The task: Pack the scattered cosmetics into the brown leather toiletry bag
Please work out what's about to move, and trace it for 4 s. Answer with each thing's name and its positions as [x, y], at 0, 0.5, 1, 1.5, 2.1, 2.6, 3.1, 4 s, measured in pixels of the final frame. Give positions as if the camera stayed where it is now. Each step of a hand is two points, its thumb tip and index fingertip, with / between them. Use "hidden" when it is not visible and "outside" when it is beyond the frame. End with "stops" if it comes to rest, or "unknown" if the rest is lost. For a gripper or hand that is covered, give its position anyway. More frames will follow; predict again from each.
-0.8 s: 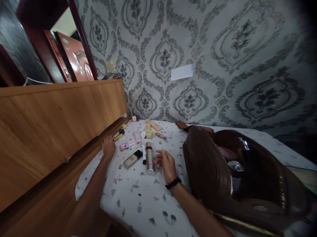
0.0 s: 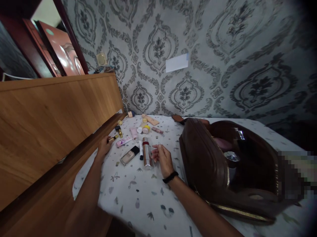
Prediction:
black and gold cosmetic tube: [112, 139] [114, 139] [117, 131] [163, 145] [163, 155] stops
left hand: [111, 140]/[111, 137] [114, 141]/[114, 140] [121, 131]/[119, 132] [163, 150]/[164, 146] [153, 148]/[156, 146] [150, 145]/[148, 154] [153, 147]/[150, 154] [154, 151]/[155, 147]
right hand: [158, 143]/[153, 147] [158, 143]/[153, 147] [154, 144]/[152, 148] [167, 147]/[157, 151] [167, 155]/[161, 158] [168, 158]/[162, 160] [167, 158]/[161, 159] [169, 158]/[164, 160]

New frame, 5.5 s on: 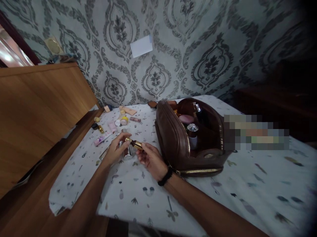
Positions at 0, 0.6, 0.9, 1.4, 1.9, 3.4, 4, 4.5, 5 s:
black and gold cosmetic tube: [134, 144] [134, 144] [132, 140] [135, 139] [138, 137] [195, 123] [207, 128] [194, 115] [180, 113]
left hand: [129, 140]/[131, 136] [130, 142]/[130, 141] [129, 137]/[128, 135] [134, 135]/[131, 132] [137, 131]/[134, 129] [197, 121]/[198, 120] [210, 127]/[204, 129] [193, 107]/[187, 106] [179, 105]/[180, 104]
right hand: [141, 142]/[139, 146] [142, 140]/[137, 148] [145, 136]/[137, 146] [147, 136]/[138, 147] [140, 142]/[138, 150] [145, 141]/[136, 153] [136, 143]/[139, 158] [146, 139]/[137, 154] [141, 141]/[136, 154]

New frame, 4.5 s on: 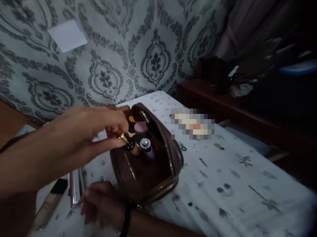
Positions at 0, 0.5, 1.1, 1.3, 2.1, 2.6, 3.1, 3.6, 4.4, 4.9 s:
black and gold cosmetic tube: [130, 144] [127, 128] [126, 127] [126, 128] [128, 124] [127, 119] [126, 118] [122, 117] [122, 117] hidden
left hand: [123, 138]/[121, 132] [123, 119]/[124, 118] [120, 121]/[120, 119] [120, 124]/[123, 120] [124, 115]/[123, 115] [122, 116]/[125, 114] [123, 116]/[125, 112] [126, 108]/[123, 107] [65, 155]/[65, 165] [33, 165]/[33, 170]
right hand: [83, 186]/[80, 204] [79, 189]/[80, 205] [76, 193]/[79, 206] [76, 192]/[79, 206] [75, 193]/[79, 206] [73, 194]/[80, 206] [75, 195]/[79, 207] [75, 193]/[79, 205] [70, 200]/[84, 209] [62, 204]/[75, 209]

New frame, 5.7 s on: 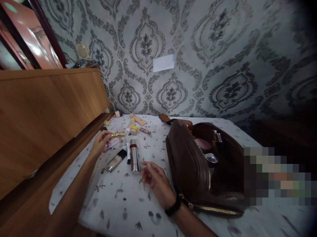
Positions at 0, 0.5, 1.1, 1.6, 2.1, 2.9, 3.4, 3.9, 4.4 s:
shiny gold cosmetic bottle: [117, 135] [145, 159] [143, 164] stops
left hand: [111, 134]/[111, 135] [136, 153]/[137, 153] [136, 155]/[134, 163] [138, 160]/[139, 158] [138, 160]/[139, 156] [139, 161]/[138, 161] [137, 157]/[134, 164] [137, 158]/[135, 164] [140, 160]/[140, 159]
right hand: [147, 163]/[142, 164] [151, 160]/[144, 163] [149, 163]/[147, 165] stops

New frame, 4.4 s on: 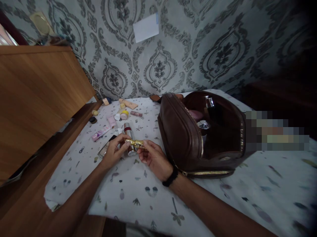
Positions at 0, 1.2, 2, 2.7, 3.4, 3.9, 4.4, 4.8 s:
shiny gold cosmetic bottle: [135, 144] [137, 144] [139, 142] [151, 123] [147, 131] [145, 132] [142, 137] [141, 136]
left hand: [130, 141]/[131, 141] [130, 142]/[130, 139] [137, 134]/[133, 131] [146, 111]/[142, 109] [150, 121]/[147, 118] [145, 122]/[141, 120] [138, 128]/[134, 125] [140, 130]/[135, 125]
right hand: [143, 140]/[140, 144] [146, 134]/[138, 144] [143, 137]/[139, 145] [145, 136]/[138, 144] [153, 135]/[138, 144] [155, 138]/[139, 143] [151, 134]/[140, 145] [149, 134]/[139, 146]

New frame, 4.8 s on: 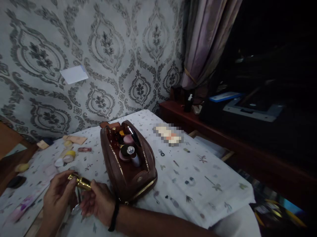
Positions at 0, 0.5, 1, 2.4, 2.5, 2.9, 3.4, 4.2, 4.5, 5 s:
shiny gold cosmetic bottle: [81, 182] [81, 182] [80, 185] [77, 192] stops
left hand: [76, 177]/[73, 172] [76, 178]/[73, 173] [71, 176]/[71, 174] [70, 181]/[69, 178] [70, 181]/[70, 178] [71, 179]/[71, 176] [73, 180]/[72, 176] stops
right hand: [93, 173]/[81, 194] [91, 173]/[81, 196] [90, 178]/[80, 194] [84, 188]/[66, 213] [84, 187]/[66, 212] [90, 195]/[65, 212] [86, 183]/[66, 211] stops

